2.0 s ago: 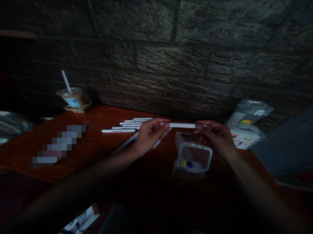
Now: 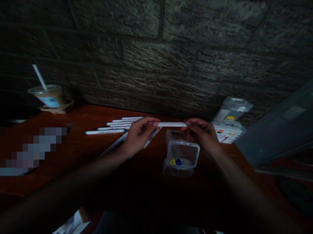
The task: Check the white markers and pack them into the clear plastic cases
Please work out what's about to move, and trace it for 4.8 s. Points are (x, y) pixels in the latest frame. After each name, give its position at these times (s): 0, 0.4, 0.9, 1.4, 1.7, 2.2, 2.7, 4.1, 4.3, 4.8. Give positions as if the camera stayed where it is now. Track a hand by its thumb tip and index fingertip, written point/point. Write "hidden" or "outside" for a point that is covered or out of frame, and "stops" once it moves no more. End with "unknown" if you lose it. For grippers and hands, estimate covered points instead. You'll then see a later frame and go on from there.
white marker with red ends: (172, 124) (171, 126) (171, 125) (170, 123) (171, 121) (172, 117) (172, 117) (173, 118) (174, 118) (176, 117)
left hand: (158, 123)/(160, 122) (161, 128)/(162, 125) (159, 124)/(161, 122) (154, 119)/(156, 122) (156, 121)/(155, 120) (152, 118)/(155, 113) (154, 119)/(154, 114) (157, 122)/(156, 116) (156, 121)/(156, 116) (155, 120)/(155, 114)
right hand: (186, 121)/(184, 123) (182, 126)/(183, 123) (183, 124)/(183, 122) (187, 121)/(184, 120) (187, 121)/(188, 118) (192, 117)/(191, 112) (189, 121)/(190, 114) (188, 122)/(189, 114) (188, 123)/(190, 114) (193, 122)/(195, 113)

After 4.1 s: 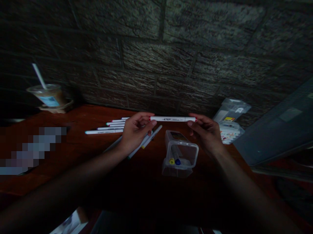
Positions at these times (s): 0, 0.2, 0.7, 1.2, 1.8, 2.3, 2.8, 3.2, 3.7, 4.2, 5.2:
white marker with red ends: (173, 119) (174, 119) (176, 118) (187, 140) (190, 156) (213, 180) (205, 181) (185, 165) (181, 157) stops
left hand: (156, 122)/(156, 116) (156, 122)/(156, 117) (155, 121)/(155, 114) (161, 131)/(164, 122) (167, 142)/(170, 133) (161, 131)/(166, 128) (166, 142)/(174, 133) (168, 145)/(176, 137) (168, 145)/(176, 137) (168, 145)/(176, 138) (132, 119)/(137, 120)
right hand: (187, 123)/(189, 115) (188, 123)/(190, 114) (192, 123)/(195, 113) (227, 164)/(220, 152) unknown

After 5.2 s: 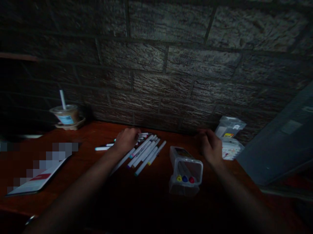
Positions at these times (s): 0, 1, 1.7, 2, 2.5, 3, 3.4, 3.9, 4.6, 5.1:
white marker with tan ends: hidden (146, 149) (150, 145) (151, 143) (155, 140) (163, 140) (178, 139) (183, 137) (181, 140) (181, 142)
left hand: (139, 134)/(143, 135) (152, 148)/(153, 145) (157, 137)/(157, 140) (157, 133)/(157, 136) (157, 141)/(161, 139) (162, 142)/(166, 137) (175, 140)/(179, 137) (170, 135)/(172, 132) (171, 142)/(170, 137) (171, 139)/(170, 139)
right hand: (202, 130)/(197, 131) (193, 141)/(189, 141) (193, 141)/(189, 142) (193, 140)/(189, 142) (193, 140)/(188, 142) (193, 139)/(189, 142) (195, 136)/(190, 134) (200, 135)/(198, 139) (193, 145)/(194, 139) (192, 143)/(193, 142)

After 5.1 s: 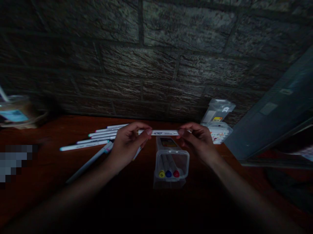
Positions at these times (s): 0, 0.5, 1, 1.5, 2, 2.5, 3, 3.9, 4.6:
white marker with tan ends: (164, 133) (164, 132) (164, 131) (164, 126) (164, 124) (164, 126) (165, 132) (164, 125) (164, 129)
left hand: (152, 130)/(152, 130) (154, 133)/(154, 129) (152, 130)/(152, 128) (147, 125)/(149, 122) (142, 122)/(149, 119) (148, 126)/(151, 123) (154, 135)/(151, 132) (142, 121)/(149, 119) (151, 130)/(149, 129)
right hand: (178, 132)/(178, 131) (176, 132)/(178, 130) (177, 131)/(178, 128) (182, 126)/(180, 123) (188, 121)/(181, 119) (181, 127)/(180, 123) (174, 134)/(181, 131) (186, 122)/(180, 120) (178, 129)/(179, 126)

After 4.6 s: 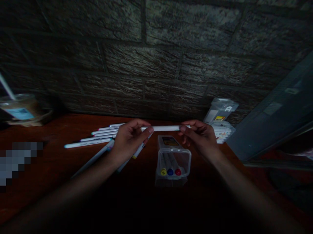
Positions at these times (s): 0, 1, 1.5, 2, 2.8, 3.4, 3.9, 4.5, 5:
left hand: (153, 129)/(151, 128) (145, 120)/(150, 118) (148, 122)/(152, 122) (156, 133)/(153, 131) (145, 122)/(151, 121) (151, 127)/(152, 125) (156, 134)/(152, 133) (149, 124)/(151, 124) (145, 121)/(149, 121)
right hand: (180, 127)/(181, 125) (188, 120)/(182, 120) (184, 123)/(182, 122) (176, 133)/(182, 131) (187, 122)/(182, 121) (183, 125)/(181, 123) (176, 133)/(182, 131) (184, 124)/(182, 125) (188, 124)/(181, 120)

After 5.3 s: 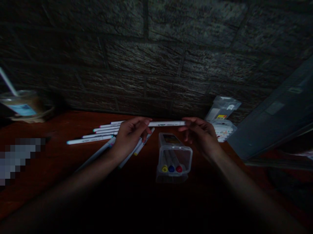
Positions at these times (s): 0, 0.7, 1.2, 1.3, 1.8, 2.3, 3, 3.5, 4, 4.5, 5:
white marker with tan ends: (167, 124) (168, 128) (167, 123) (167, 122) (167, 127) (165, 126) (182, 122) (177, 120) (185, 126) (197, 138) (195, 142)
left hand: (150, 120)/(153, 121) (157, 128)/(154, 128) (148, 117)/(151, 118) (149, 119)/(152, 119) (156, 127)/(155, 125) (156, 127)/(154, 123) (186, 124)/(187, 116) (178, 119)/(172, 116) (188, 132)/(190, 122) (200, 141)/(204, 134) (200, 143)/(204, 135)
right hand: (185, 120)/(183, 119) (179, 126)/(182, 126) (187, 118)/(181, 120) (186, 119)/(181, 120) (177, 128)/(179, 125) (177, 129)/(177, 126) (178, 128)/(176, 124) (181, 128)/(182, 122) (184, 131)/(182, 124) (186, 130)/(181, 125) (187, 129)/(183, 123)

